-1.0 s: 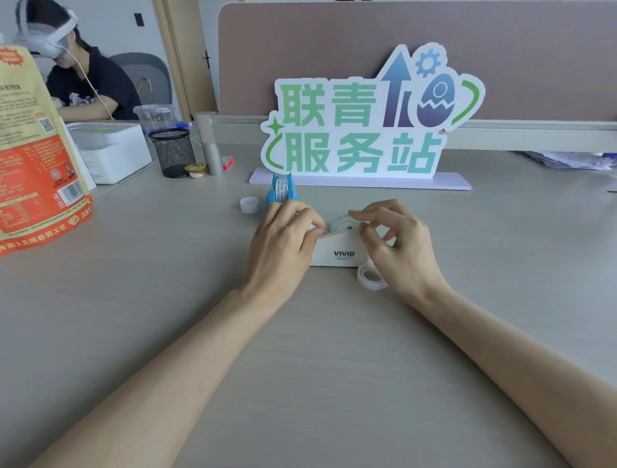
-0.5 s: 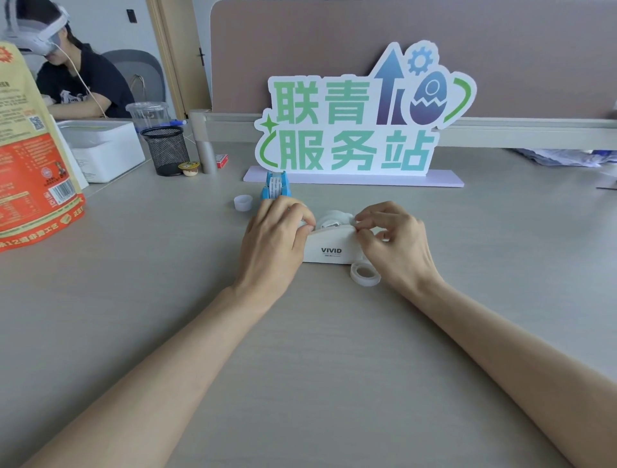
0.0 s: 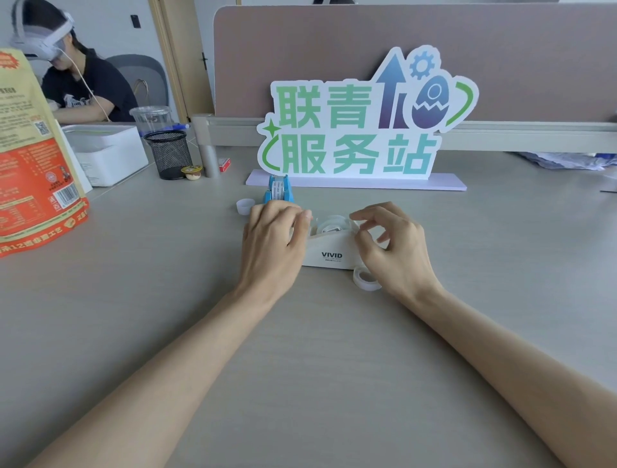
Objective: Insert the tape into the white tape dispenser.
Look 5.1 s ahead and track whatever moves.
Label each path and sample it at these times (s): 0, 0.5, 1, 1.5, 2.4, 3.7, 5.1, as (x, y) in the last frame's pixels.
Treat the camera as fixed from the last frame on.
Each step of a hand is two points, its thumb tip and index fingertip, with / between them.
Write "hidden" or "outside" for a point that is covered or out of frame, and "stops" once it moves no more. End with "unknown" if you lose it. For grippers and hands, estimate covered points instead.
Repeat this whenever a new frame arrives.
white tape dispenser: (330, 249) (330, 249) (326, 248) (322, 248) (322, 248) (334, 212) (333, 208)
clear tape roll with hub: (333, 225) (333, 226) (332, 226) (331, 227) (332, 226) (332, 190) (332, 187)
left hand: (306, 211)/(309, 220) (317, 216)/(314, 226) (285, 211)/(289, 216) (258, 211)/(261, 216) (274, 240)/(275, 244) (334, 225)/(322, 216) (307, 233)/(318, 233)
right hand: (362, 229)/(351, 222) (353, 228)/(343, 219) (354, 230)/(345, 213) (354, 231)/(345, 217) (345, 235)/(343, 211) (339, 216)/(337, 196) (377, 225)/(379, 202)

